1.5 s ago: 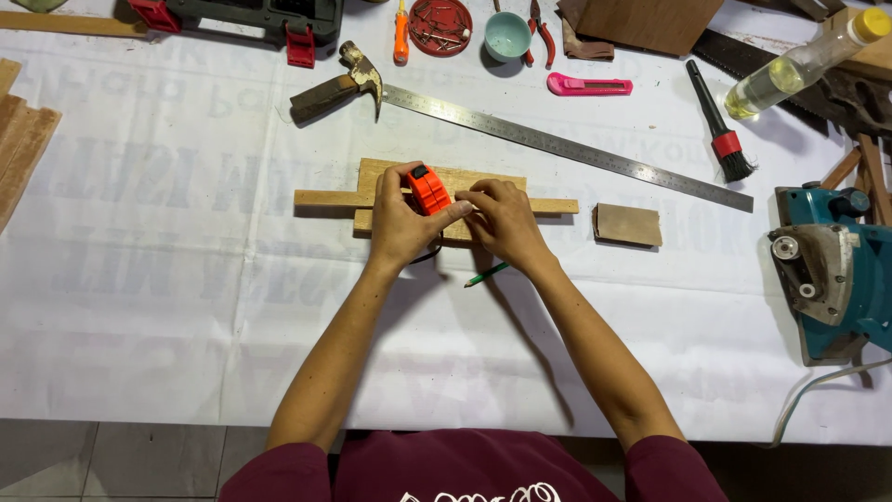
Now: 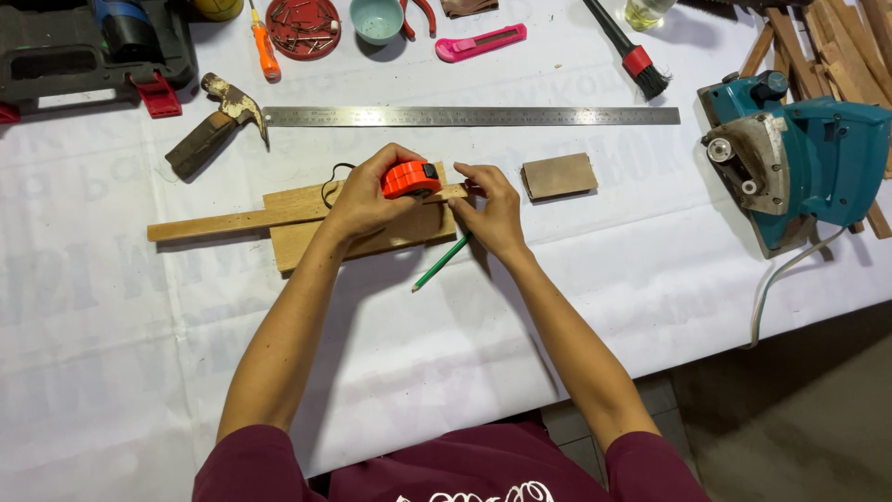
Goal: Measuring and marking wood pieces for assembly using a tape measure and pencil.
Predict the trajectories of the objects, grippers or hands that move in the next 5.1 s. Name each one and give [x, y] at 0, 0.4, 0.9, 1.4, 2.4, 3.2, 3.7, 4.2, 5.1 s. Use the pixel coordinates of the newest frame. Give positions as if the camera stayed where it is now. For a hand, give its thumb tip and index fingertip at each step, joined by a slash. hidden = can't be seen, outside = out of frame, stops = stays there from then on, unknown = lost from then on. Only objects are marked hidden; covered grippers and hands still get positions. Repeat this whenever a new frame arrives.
orange tape measure: [410, 179] [439, 176] [447, 180] [436, 179] [389, 189] [343, 195] [342, 198] [315, 206] [287, 216]
thin wooden strip: [315, 212] [310, 214] [304, 216] [303, 225] [294, 228] stops
left hand: [414, 201]/[417, 168] [442, 199]/[446, 161] [445, 201]/[459, 168] [434, 202]/[446, 167] [389, 215]/[397, 175] [340, 222]/[344, 183] [333, 226]/[341, 186] [310, 233]/[314, 193] [280, 243]/[285, 204]
right hand: [450, 200]/[454, 167] [467, 195]/[462, 182] [462, 208]/[453, 185] [456, 199]/[450, 180] [448, 187]/[446, 180] [444, 181]/[445, 174] [389, 209]/[378, 193] [385, 212]/[379, 198] [336, 225]/[324, 208]

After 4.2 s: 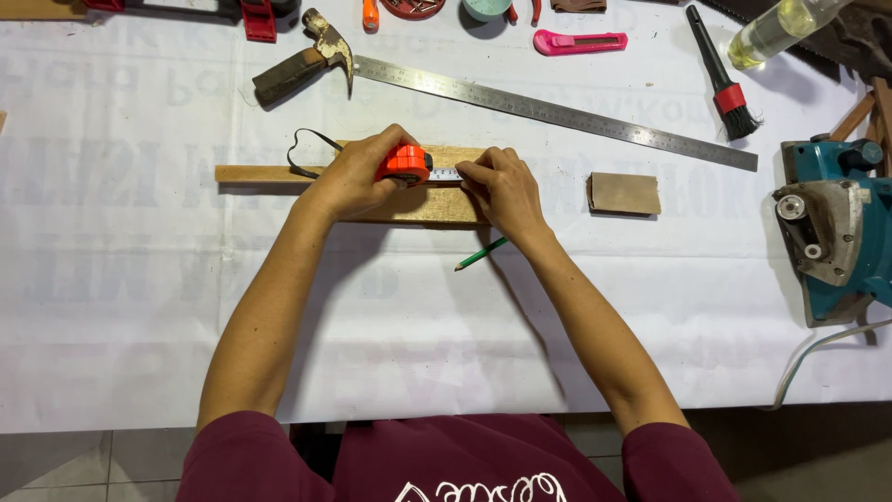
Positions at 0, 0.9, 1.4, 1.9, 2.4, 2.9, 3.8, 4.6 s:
orange tape measure: [404, 163] [378, 165] [350, 167] [350, 168] [349, 165] [352, 165] [352, 163] [361, 164]
left hand: [397, 186]/[412, 148] [367, 188]/[383, 152] [353, 193]/[356, 157] [354, 191]/[356, 153] [350, 193]/[356, 152] [348, 190]/[360, 146] stops
right hand: [463, 186]/[461, 171] [417, 186]/[411, 167] [416, 186]/[411, 169] [395, 187]/[397, 168] [393, 184]/[387, 168] stops

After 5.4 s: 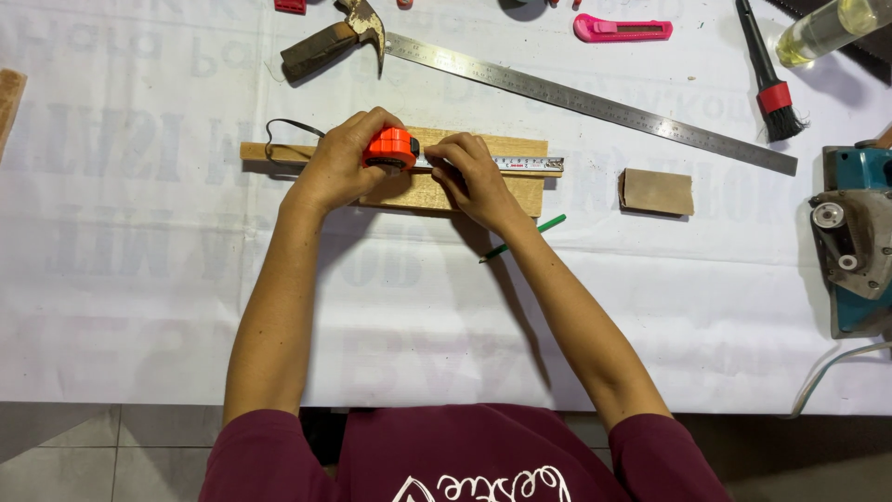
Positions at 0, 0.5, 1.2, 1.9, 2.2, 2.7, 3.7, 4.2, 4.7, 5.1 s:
orange tape measure: [392, 148] [385, 150] [349, 150] [345, 147] [331, 142] [300, 144] [316, 146] [286, 148] [331, 148] [317, 146]
thin wooden strip: [401, 160] [401, 160] [401, 160] [401, 160] [401, 160] [401, 160] [412, 160] [411, 160] [459, 172] [462, 169]
left hand: [386, 176]/[399, 136] [383, 176]/[394, 138] [358, 176]/[359, 134] [355, 171]/[354, 129] [337, 169]/[341, 126] [306, 175]/[310, 128] [323, 173]/[327, 129] [291, 176]/[298, 132] [320, 178]/[339, 137] [323, 178]/[330, 132]
right hand: [431, 173]/[427, 152] [435, 177]/[424, 156] [412, 175]/[414, 153] [392, 166]/[389, 142] [386, 165]/[382, 144] [383, 167]/[379, 146] [361, 167]/[355, 144] [363, 167]/[357, 149] [403, 175]/[401, 154] [407, 177]/[403, 155]

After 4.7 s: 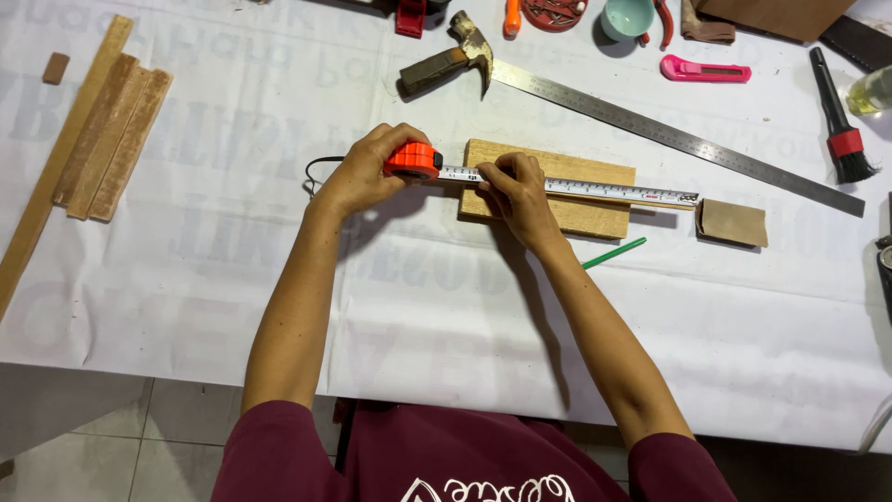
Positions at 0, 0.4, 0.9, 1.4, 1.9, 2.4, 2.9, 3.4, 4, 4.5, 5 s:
orange tape measure: [414, 160] [402, 158] [386, 158] [376, 157] [379, 159] [382, 159] [384, 159] [379, 157] [385, 159] [469, 176] [495, 181]
left hand: [401, 188]/[425, 151] [405, 187]/[419, 146] [386, 187]/[402, 145] [381, 185]/[393, 145] [382, 183]/[390, 146] [390, 187]/[394, 149] [388, 185]/[390, 149] [384, 186]/[386, 146] [388, 185]/[388, 149] [463, 199]/[479, 166] [486, 202]/[505, 171]
right hand: [476, 189]/[477, 170] [478, 192]/[477, 171] [476, 190]/[475, 170] [477, 190]/[476, 170] [479, 190]/[475, 172] [487, 195]/[486, 169] [502, 218]/[505, 185] [531, 206]/[528, 185] [548, 198]/[551, 183] [555, 204]/[558, 187] [568, 220]/[570, 204]

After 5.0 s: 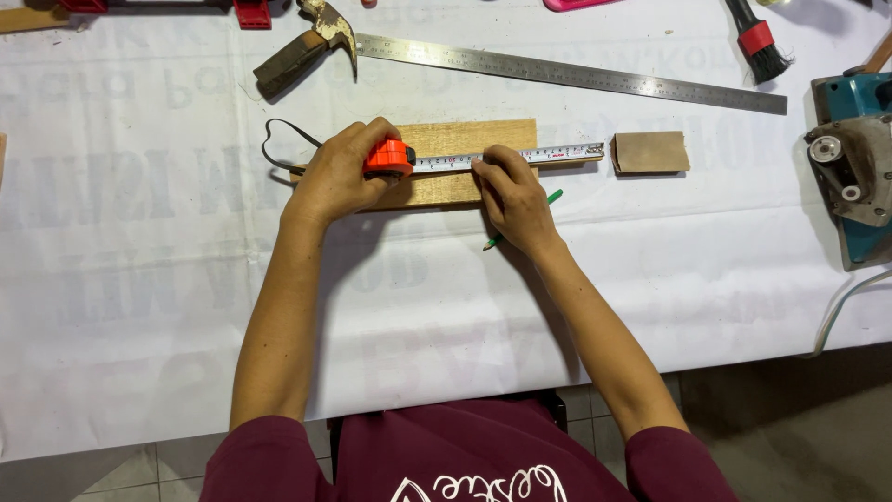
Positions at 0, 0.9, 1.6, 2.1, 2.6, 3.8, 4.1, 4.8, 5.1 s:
orange tape measure: [387, 158] [397, 158] [398, 160] [397, 160] [397, 161] [407, 161] stops
left hand: [383, 183]/[393, 145] [393, 185]/[402, 147] [392, 185]/[404, 145] [391, 186]/[402, 148] [393, 187]/[403, 148] [400, 186]/[412, 148] stops
right hand: [479, 181]/[476, 164] [464, 212]/[470, 175] [459, 216]/[469, 174] [468, 215]/[474, 172] [467, 214]/[472, 169] [470, 218]/[469, 171] stops

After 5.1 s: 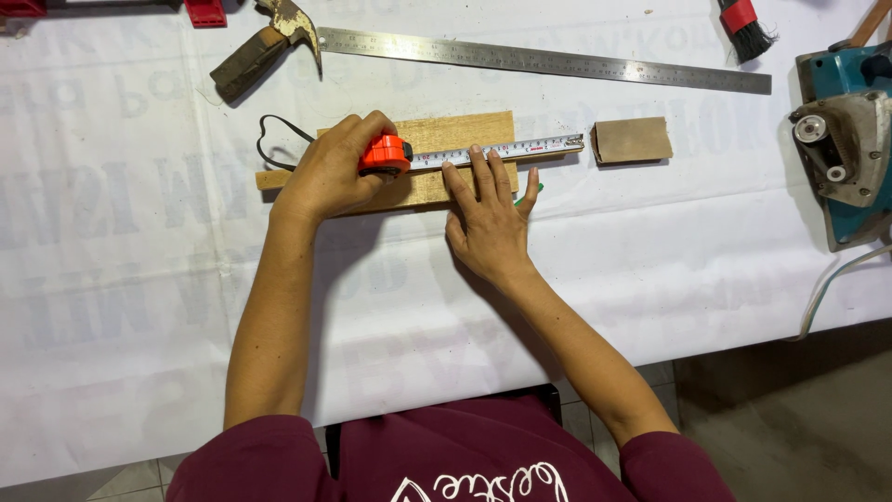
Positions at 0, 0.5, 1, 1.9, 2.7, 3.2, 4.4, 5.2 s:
orange tape measure: [385, 156] [385, 154] [386, 154] [402, 151] [414, 147] [419, 147] [432, 148] [394, 151]
green pencil: [520, 202] [520, 202] [520, 202] [520, 202] [520, 202] [520, 202] [456, 117] [448, 142]
left hand: [375, 181]/[388, 140] [378, 182]/[390, 140] [379, 181]/[390, 140] [403, 176]/[401, 143] [424, 184]/[418, 131] [428, 166]/[411, 124] [412, 139]/[408, 145] [403, 149]/[404, 140]
right hand: [455, 216]/[449, 164] [455, 215]/[447, 164] [459, 217]/[446, 166] [464, 216]/[449, 165] [458, 175]/[453, 163] [451, 171]/[453, 164] [461, 172]/[453, 158] [468, 164]/[450, 144]

